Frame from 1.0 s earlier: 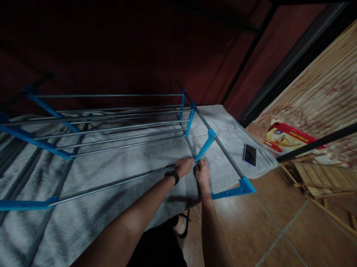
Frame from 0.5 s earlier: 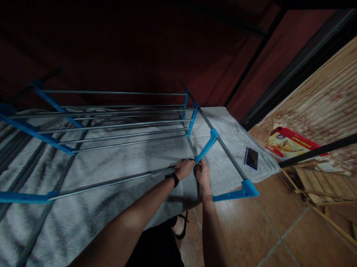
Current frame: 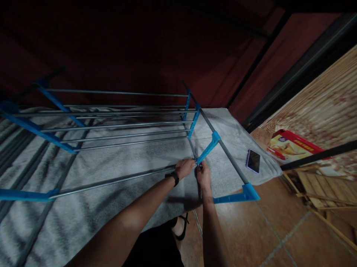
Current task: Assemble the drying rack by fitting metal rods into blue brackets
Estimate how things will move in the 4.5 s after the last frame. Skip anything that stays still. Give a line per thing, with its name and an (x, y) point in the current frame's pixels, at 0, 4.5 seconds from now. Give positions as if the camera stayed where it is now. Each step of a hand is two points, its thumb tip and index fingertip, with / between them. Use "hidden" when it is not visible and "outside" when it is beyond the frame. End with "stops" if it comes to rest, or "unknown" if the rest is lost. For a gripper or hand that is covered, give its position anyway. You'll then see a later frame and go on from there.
metal rack with blue brackets: (142, 137) (132, 145)
grey metal rod: (131, 177) (111, 206)
right hand: (200, 168)/(198, 161) (245, 198)/(242, 184)

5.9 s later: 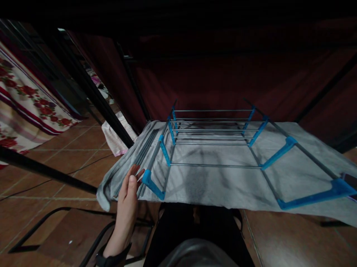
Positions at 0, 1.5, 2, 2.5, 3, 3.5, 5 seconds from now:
grey metal rod: hidden (147, 155) (138, 153) (169, 151) (209, 147) (218, 151) (213, 159)
left hand: (132, 177)/(135, 167) (144, 184)/(146, 179) (134, 181)/(135, 183) unknown

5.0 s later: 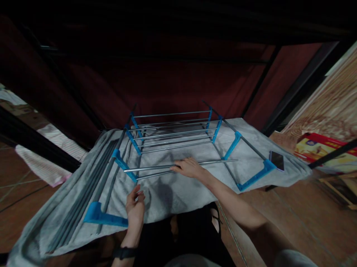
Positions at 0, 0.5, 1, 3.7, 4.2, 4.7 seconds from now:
grey metal rod: (180, 165) (197, 169) (187, 167) (181, 165) (182, 165) (178, 164)
left hand: (142, 193)/(138, 187) (137, 185)/(127, 180) (136, 182)/(131, 173) (173, 166)/(175, 158) (220, 159)/(221, 157) (225, 156)/(224, 155)
right hand: (169, 169)/(176, 169) (176, 173)/(182, 173) (167, 172)/(172, 170) (179, 166)/(176, 167) unknown

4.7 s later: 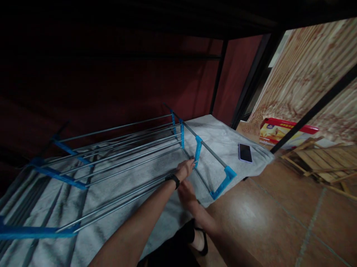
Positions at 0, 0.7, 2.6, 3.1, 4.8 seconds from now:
left hand: (195, 165)/(196, 163) (195, 162)/(195, 163) (194, 163)/(194, 159) (195, 162)/(195, 160) (64, 238)/(62, 230)

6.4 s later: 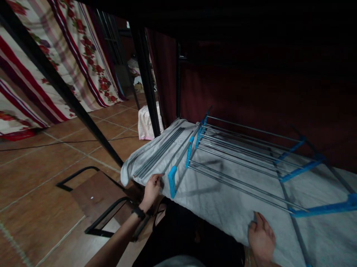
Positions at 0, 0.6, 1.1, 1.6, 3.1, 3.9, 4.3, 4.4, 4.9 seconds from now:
grey metal rod: hidden (164, 152) (165, 150) hidden (238, 209) (240, 197) (234, 196) (233, 195) (234, 190)
left hand: (159, 180)/(164, 177) (151, 169)/(153, 166) (154, 168)/(152, 171) unknown
right hand: (254, 225)/(255, 212) (254, 224)/(255, 212) (255, 223)/(255, 213) (255, 223)/(255, 212) (290, 208)/(286, 211) (298, 198)/(293, 198) (290, 199)/(285, 200) (289, 198)/(285, 199) (285, 196)/(283, 196)

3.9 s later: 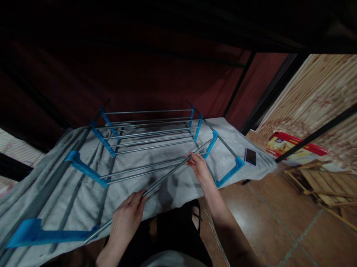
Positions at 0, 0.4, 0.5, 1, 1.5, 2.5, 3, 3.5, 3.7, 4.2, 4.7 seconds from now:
grey metal rod: (159, 182) (156, 184) (156, 184) (156, 178) (155, 175) (161, 162) (166, 159) (164, 159) (162, 160) stops
left hand: (145, 198)/(146, 192) (144, 195)/(144, 190) (143, 194)/(144, 189) (142, 189)/(143, 184) (142, 187)/(143, 182) (136, 177)/(144, 168) (139, 171)/(143, 168) (140, 172)/(148, 162) (142, 200)/(152, 188) outside (83, 183)/(87, 172)
right hand: (191, 154)/(191, 155) (191, 157)/(190, 158) (190, 157)/(190, 159) (189, 156)/(189, 157) (190, 156)/(189, 156) (186, 157)/(184, 156) (135, 158)/(126, 161) (106, 175)/(101, 179) (105, 172)/(99, 175) (95, 179)/(94, 175) (95, 177)/(96, 175)

